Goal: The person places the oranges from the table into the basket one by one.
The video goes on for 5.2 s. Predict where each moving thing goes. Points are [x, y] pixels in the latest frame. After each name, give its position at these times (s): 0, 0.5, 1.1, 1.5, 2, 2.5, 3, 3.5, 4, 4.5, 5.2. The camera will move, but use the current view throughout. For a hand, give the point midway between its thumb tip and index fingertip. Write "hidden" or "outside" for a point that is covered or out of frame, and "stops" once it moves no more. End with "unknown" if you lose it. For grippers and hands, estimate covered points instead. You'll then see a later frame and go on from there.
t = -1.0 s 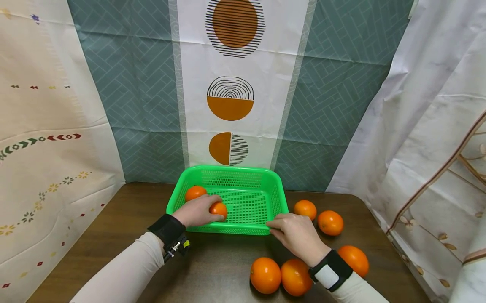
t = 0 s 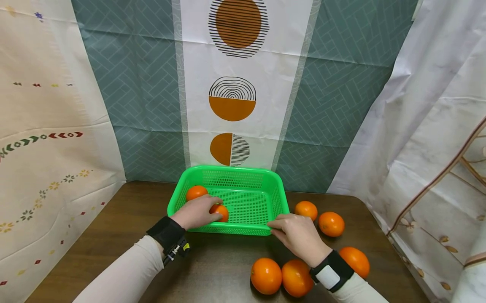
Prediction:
left hand: [219, 210] [213, 210] [204, 221] [199, 227] stops
right hand: [267, 230] [267, 230] [267, 230] [267, 230] [268, 230] [272, 225] [295, 209] [295, 213] [296, 217] [297, 213] [296, 210]

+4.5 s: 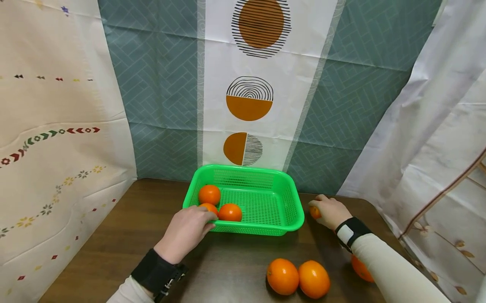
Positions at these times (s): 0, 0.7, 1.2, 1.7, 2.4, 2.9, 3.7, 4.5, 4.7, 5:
orange: [316, 211] [314, 210] [315, 208] [316, 198] [296, 184] [275, 186] [252, 190] [240, 195] stops
right hand: [311, 214] [309, 211] [310, 209] [311, 200] [290, 188] [269, 190] [246, 191] [236, 195] stops

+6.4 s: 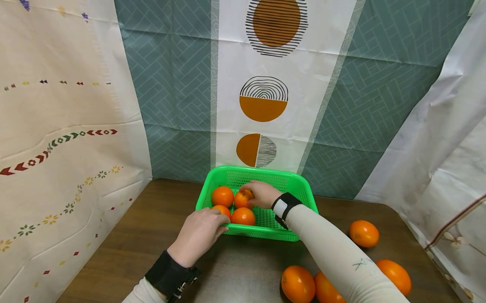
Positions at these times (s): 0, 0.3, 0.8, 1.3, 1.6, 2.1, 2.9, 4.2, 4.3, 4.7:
right hand: [241, 199] [243, 198] [256, 192] [279, 196] [296, 197] [315, 200] [350, 218] [356, 233] [357, 232] [354, 229]

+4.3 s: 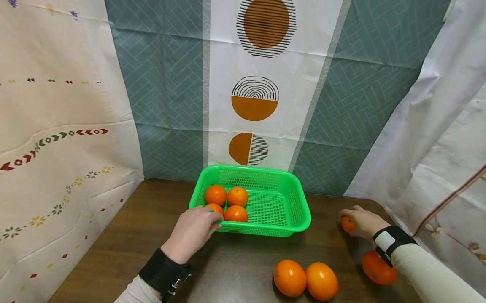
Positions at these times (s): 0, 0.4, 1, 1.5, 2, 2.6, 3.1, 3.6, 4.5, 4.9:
orange: [349, 224] [347, 222] [337, 202] [304, 182] [275, 188] [263, 195] [259, 197] stops
right hand: [345, 226] [343, 224] [331, 205] [298, 182] [270, 189] [258, 197] [254, 197] [252, 197] [252, 194] [257, 195]

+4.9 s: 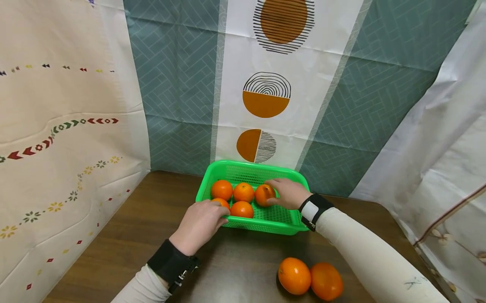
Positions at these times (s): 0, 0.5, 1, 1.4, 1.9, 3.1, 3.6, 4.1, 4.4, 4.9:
orange: [395, 272] [395, 272] [395, 272] [395, 272] [395, 272] [384, 272] [377, 264] [369, 249] [364, 243] [352, 224]
right hand: [264, 193] [269, 194] [297, 199] [325, 214] [345, 240] [365, 271] [360, 262] [352, 249] [347, 242] [336, 223]

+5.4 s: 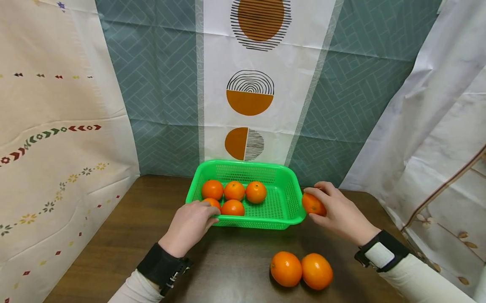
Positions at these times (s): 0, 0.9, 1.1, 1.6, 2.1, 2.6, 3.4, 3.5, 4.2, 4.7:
orange: [314, 204] [273, 200] [270, 201] [264, 205] [260, 208] stops
right hand: [306, 205] [266, 200] [264, 200] [260, 203] [257, 206] [253, 208] [253, 208] [254, 207] [263, 203] [271, 208]

